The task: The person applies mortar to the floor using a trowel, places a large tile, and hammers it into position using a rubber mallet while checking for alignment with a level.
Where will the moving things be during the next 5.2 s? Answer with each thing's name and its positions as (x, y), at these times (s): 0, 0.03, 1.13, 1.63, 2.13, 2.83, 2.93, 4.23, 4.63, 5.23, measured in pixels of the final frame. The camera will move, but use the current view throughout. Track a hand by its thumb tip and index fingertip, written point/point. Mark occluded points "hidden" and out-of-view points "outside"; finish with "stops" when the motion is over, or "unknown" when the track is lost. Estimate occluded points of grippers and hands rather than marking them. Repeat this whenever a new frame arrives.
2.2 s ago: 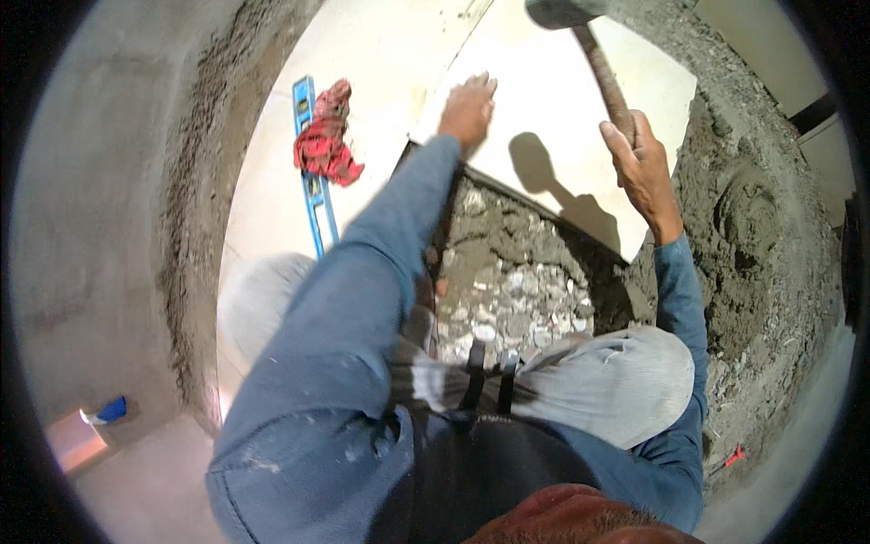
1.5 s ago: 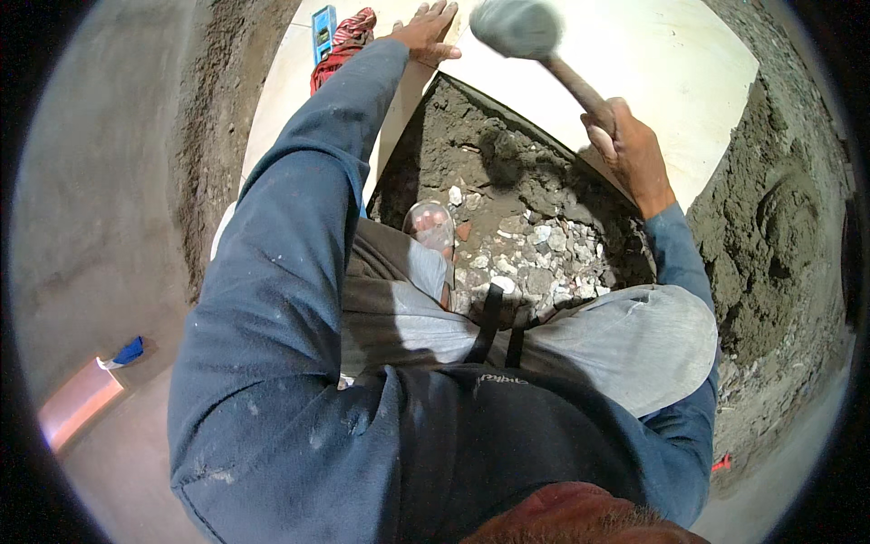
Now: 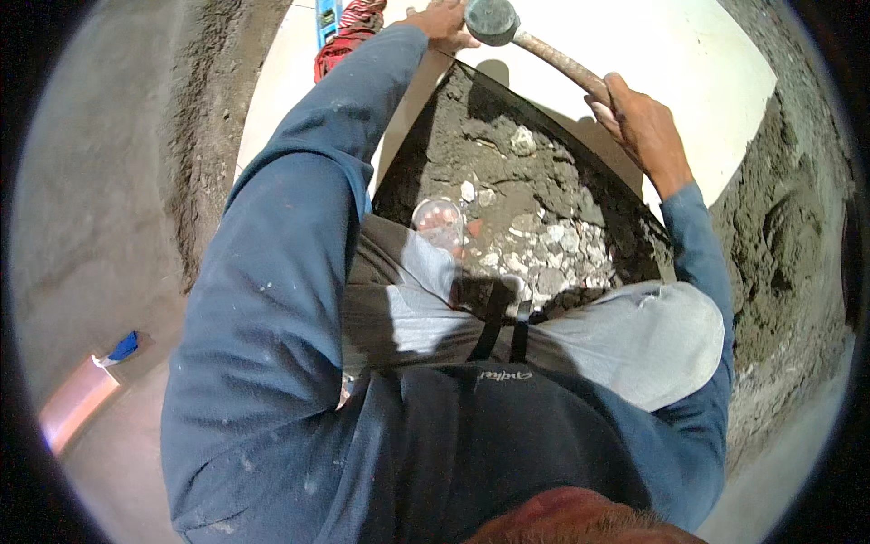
rubber mallet with wooden handle: (533, 45) (526, 39) (686, 83) (736, 164) (679, 166) (718, 225) (733, 230) (773, 94) (777, 68) (703, 81)
left hand: (468, 42)/outside (457, 45)/(459, 0) (597, 100)/(579, 31) (593, 88)/(580, 26) (606, 94)/(596, 32) (656, 72)/(655, 25) (666, 53)/(655, 4) (670, 52)/(659, 8) unknown
right hand: (602, 107)/(614, 100) (593, 101)/(606, 94) (694, 164)/(708, 168) (715, 204)/(733, 209) (684, 225)/(698, 223) (691, 287)/(695, 273) (699, 285)/(704, 274) (753, 153)/(765, 164) (758, 141)/(766, 158) (715, 144)/(722, 154)

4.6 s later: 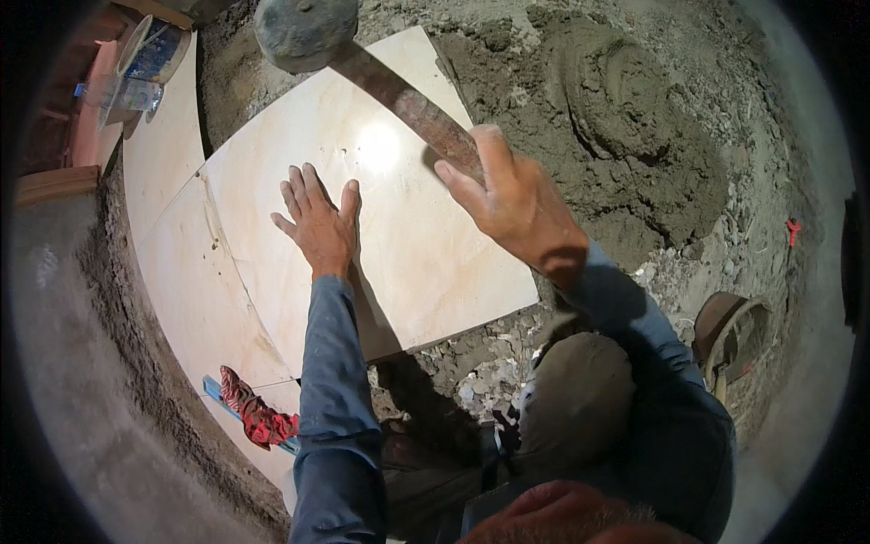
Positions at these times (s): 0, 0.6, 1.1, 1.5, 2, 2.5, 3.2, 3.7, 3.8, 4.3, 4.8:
rubber mallet with wooden handle: (367, 73) (380, 185) (387, 187) (387, 187) (394, 172) (411, 114) (434, 146) (448, 170) (449, 171) (282, 108) (224, 162)
right hand: (448, 178)/(478, 161) (447, 216)/(465, 202) outside (390, 116)/(390, 93) (456, 220)/(466, 196) (475, 186)/(494, 172) (489, 214)/(511, 204) (487, 232)/(504, 230) (491, 230)/(509, 229) (307, 188)/(332, 190) (258, 196)/(286, 174)

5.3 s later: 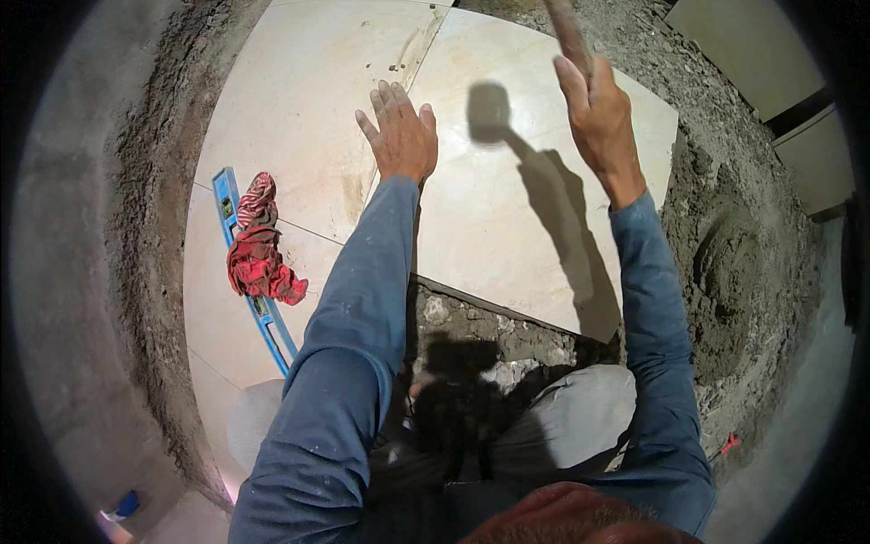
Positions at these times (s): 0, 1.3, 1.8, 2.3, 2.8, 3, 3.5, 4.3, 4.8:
rubber mallet with wooden handle: (560, 14) (525, 174) (586, 192) (521, 212) (551, 215) (629, 276) (629, 277) (673, 122) (650, 151)
right hand: (558, 63)/(576, 78) (566, 251)/(581, 248) (574, 271)/(583, 257) (553, 274)/(569, 270) (582, 299)/(600, 295) (619, 349)/(617, 339) (623, 341)/(630, 339) (657, 191)/(686, 161) (648, 249)/(656, 202)

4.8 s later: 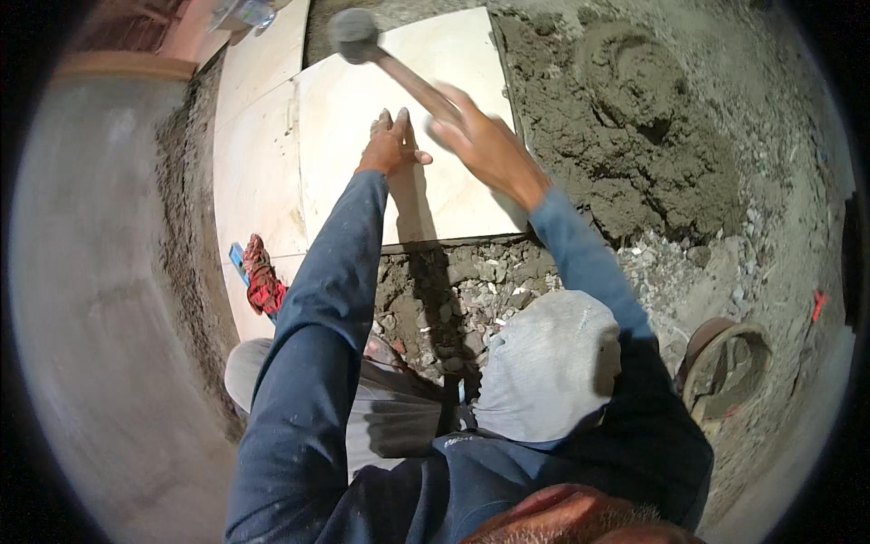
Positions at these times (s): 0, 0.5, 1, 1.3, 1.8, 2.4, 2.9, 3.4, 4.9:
rubber mallet with wooden handle: (393, 68) (535, 178) (463, 137) (485, 127) (371, 75) (430, 116) (439, 149) (429, 146) (542, 152)
red striped rag: (262, 279) (262, 279) (262, 279) (262, 279) (262, 279) (262, 279) (262, 271) (292, 90) (290, 120)
left hand: (429, 161)/(404, 110) (242, 178)/(232, 163) (349, 139)/(330, 139) (335, 82)/(312, 77) (331, 78)/(312, 74) (324, 99)/(307, 89) (278, 278)/(265, 255) (286, 52)/(281, 49) (307, 112)/(282, 107)
right hand: (435, 126)/(441, 90) (574, 248)/(578, 223) (526, 162)/(522, 130) (525, 149)/(544, 136) (401, 111)/(412, 104) (459, 153)/(478, 138) (479, 167)/(478, 134) (469, 167)/(463, 136) (592, 240)/(614, 201)

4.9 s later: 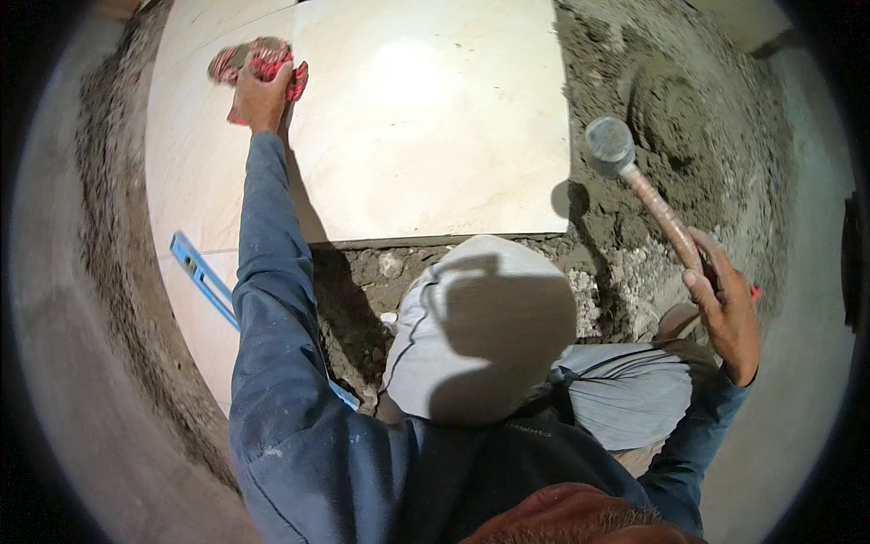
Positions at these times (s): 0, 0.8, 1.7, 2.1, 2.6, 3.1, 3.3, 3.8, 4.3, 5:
rubber mallet with wooden handle: (640, 185) (683, 220) (681, 219) (639, 184) (644, 201) (648, 176) (651, 154) (533, 115) (384, 112) (340, 132)
red striped rag: (264, 71) (550, 96) (504, 145) (389, 115) (293, 88) (526, 168) (425, 216) (196, 204) stops
left hand: (289, 63)/(253, 53) (563, 130)/(579, 97) (506, 155)/(489, 118) (416, 111)/(407, 90) (283, 71)/(281, 66) (549, 212)/(558, 186) (422, 243)/(436, 211) (294, 181)/(252, 142) (311, 189)/(268, 145) (307, 192)/(262, 148)
right hand: (689, 275)/(690, 241) (717, 306)/(720, 278) (717, 293)/(726, 260) (685, 240)/(687, 212) (684, 254)/(687, 226) (693, 237)/(695, 208) (696, 227)/(696, 201) (573, 223)/(580, 191) (416, 198)/(431, 192) (390, 188)/(413, 187)

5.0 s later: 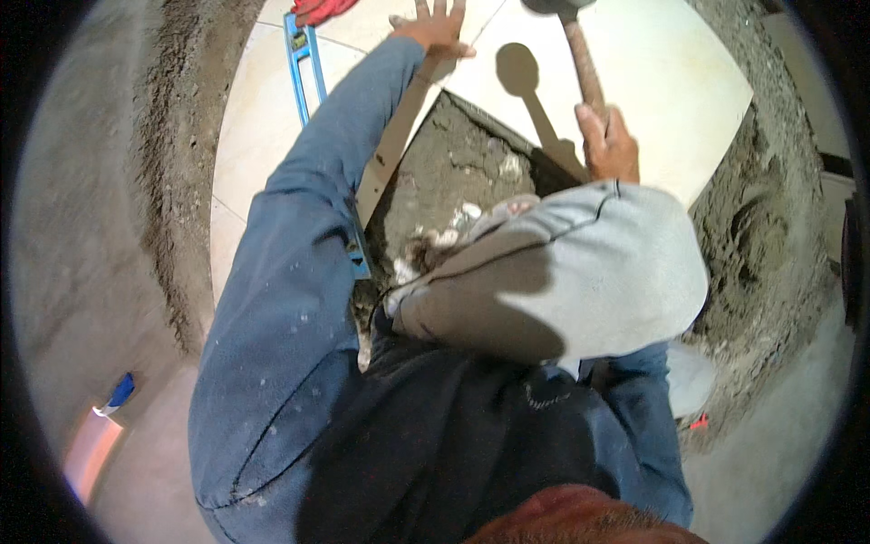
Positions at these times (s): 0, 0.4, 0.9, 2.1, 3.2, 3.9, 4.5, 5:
rubber mallet with wooden handle: (575, 37) (541, 80) (526, 95) (639, 138) (698, 59) (662, 32) (715, 133) (686, 136)
left hand: (478, 54)/outside (475, 43)/outside (474, 48)/outside (573, 76)/(582, 49) (607, 16)/outside (606, 15)/outside (593, 13)/outside (589, 8)/outside
right hand: (584, 111)/(591, 125) (555, 147)/(572, 151) (550, 157)/(567, 162) (606, 246)/(607, 255) (678, 98)/(665, 119) (665, 70)/(666, 84) (681, 177)/(687, 191) (655, 188)/(653, 205)

